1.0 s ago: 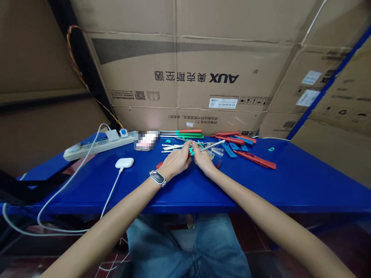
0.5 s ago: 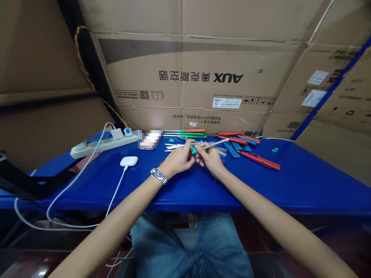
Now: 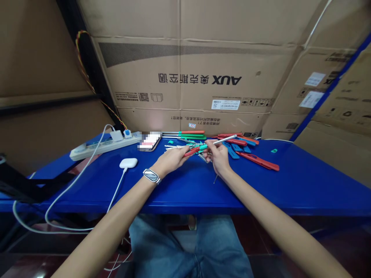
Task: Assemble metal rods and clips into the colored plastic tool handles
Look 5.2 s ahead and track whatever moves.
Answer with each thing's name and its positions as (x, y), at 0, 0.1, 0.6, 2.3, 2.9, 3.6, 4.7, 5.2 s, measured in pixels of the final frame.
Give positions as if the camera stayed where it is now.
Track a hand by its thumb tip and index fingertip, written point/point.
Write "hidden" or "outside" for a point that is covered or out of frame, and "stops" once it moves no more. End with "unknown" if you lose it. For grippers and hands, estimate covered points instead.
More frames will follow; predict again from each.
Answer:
red tool handle with metal rod and green clip: (198, 149) (198, 149) (200, 151) (202, 156) (194, 151) (198, 151) (197, 149) (198, 146)
left hand: (190, 156)/(188, 155) (190, 157)/(188, 156) (196, 158)/(194, 160) (197, 162)/(194, 163) (197, 161)/(193, 161) (200, 159)/(197, 160) (202, 161)/(191, 166) (192, 158)/(191, 159)

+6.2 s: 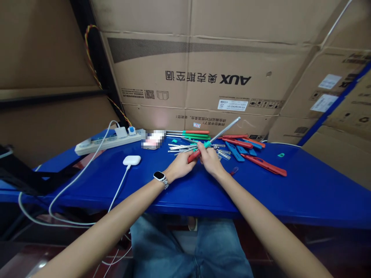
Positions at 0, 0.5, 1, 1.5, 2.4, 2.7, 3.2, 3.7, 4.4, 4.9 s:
red tool handle with metal rod and green clip: (201, 151) (208, 141) (191, 160) (188, 165) (183, 172) stops
small screwdriver with translucent purple-red handle: (231, 174) (231, 174) (231, 174) (231, 174) (231, 174) (231, 174) (233, 177) (218, 160) (197, 138) (194, 148)
left hand: (195, 160)/(194, 162) (198, 164)/(195, 166) (199, 167)/(199, 155) (191, 167)/(194, 161) (204, 160)/(203, 160) (204, 158)/(201, 160) (201, 158)/(198, 162) (202, 154)/(195, 160) (186, 144)/(183, 153) (186, 147)/(181, 155)
right hand: (198, 142)/(201, 158) (200, 145)/(200, 150) (200, 168)/(193, 158) (211, 170)/(208, 166) (219, 186)/(220, 185) (211, 178)/(221, 186) (219, 164)/(229, 178) (198, 142)/(202, 157) (194, 136)/(196, 138) (191, 148)/(192, 147)

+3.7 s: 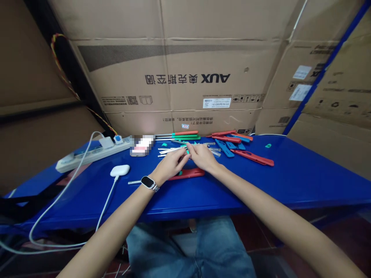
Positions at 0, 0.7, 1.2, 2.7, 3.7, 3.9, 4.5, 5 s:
small screwdriver with translucent purple-red handle: (208, 160) (185, 140) (183, 150) (190, 145) (189, 146) (189, 146) (206, 144) (201, 148)
left hand: (190, 155)/(185, 162) (174, 147)/(173, 156) (175, 150)/(171, 159) (178, 161)/(178, 161) (179, 161)/(180, 161) (180, 161)/(180, 161) (200, 176)/(196, 169) (193, 173)/(189, 170)
right hand: (186, 144)/(192, 158) (180, 139)/(183, 140) (180, 151)/(181, 149) (186, 144)/(190, 143) (184, 145)/(188, 144) (184, 145)/(188, 145) (200, 143)/(205, 144) (195, 147)/(199, 148)

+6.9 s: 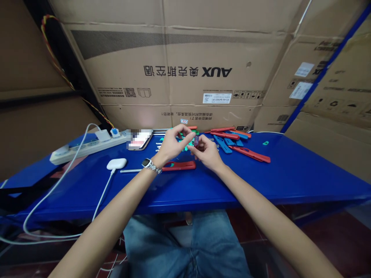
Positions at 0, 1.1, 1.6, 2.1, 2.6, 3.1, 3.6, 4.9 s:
left hand: (195, 135)/(191, 138) (197, 136)/(200, 138) (200, 137)/(198, 139) (201, 138)/(196, 138) (201, 137)/(197, 136) (199, 136)/(200, 135) (198, 136)/(201, 139) (199, 136)/(201, 139)
right hand: (187, 148)/(196, 147) (192, 148)/(191, 150) (188, 150)/(188, 147) (188, 148)/(193, 149) (189, 148)/(194, 149) (190, 147)/(195, 149) (190, 146)/(192, 148) (192, 144)/(194, 146)

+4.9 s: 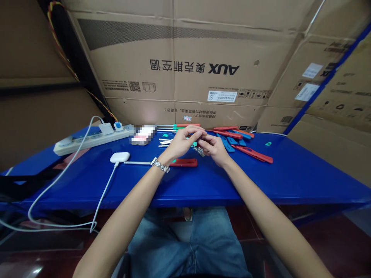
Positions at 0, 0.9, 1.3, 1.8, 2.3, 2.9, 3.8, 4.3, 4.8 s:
small screwdriver with translucent purple-red handle: (200, 140) (199, 139) (200, 142) (194, 146) (193, 144) (197, 144) (200, 144) stops
left hand: (205, 132)/(206, 136) (203, 132)/(205, 133) (193, 158)/(191, 156) (196, 165)/(194, 161) stops
right hand: (197, 141)/(198, 143) (197, 141)/(198, 141) (193, 143)/(201, 142) (195, 142)/(192, 144) (192, 146)/(192, 144) (193, 146)/(197, 143) (194, 141)/(206, 141) (197, 137)/(198, 139) (192, 138)/(204, 139)

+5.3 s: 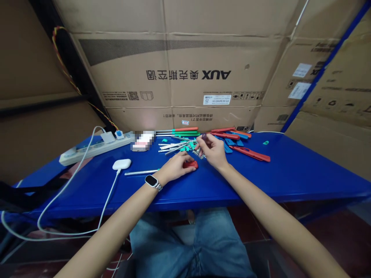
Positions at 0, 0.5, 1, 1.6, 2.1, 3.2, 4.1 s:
red tool handle with metal rod and green clip: (174, 168) (171, 168) (177, 158) (183, 130) (184, 132) (187, 133) (187, 133)
small screwdriver with translucent purple-red handle: (202, 142) (208, 161) (208, 162) stops
left hand: (196, 168)/(194, 163) (175, 171)/(175, 161) (173, 161)/(173, 159) (175, 132)/(179, 130) (180, 136)/(182, 137) (198, 133)/(199, 134) (211, 134)/(212, 131)
right hand: (197, 138)/(197, 143) (203, 162)/(206, 162) (186, 162)/(185, 156) (192, 130)/(191, 128) (192, 134)/(192, 133) (217, 134)/(214, 132) (225, 132)/(222, 131)

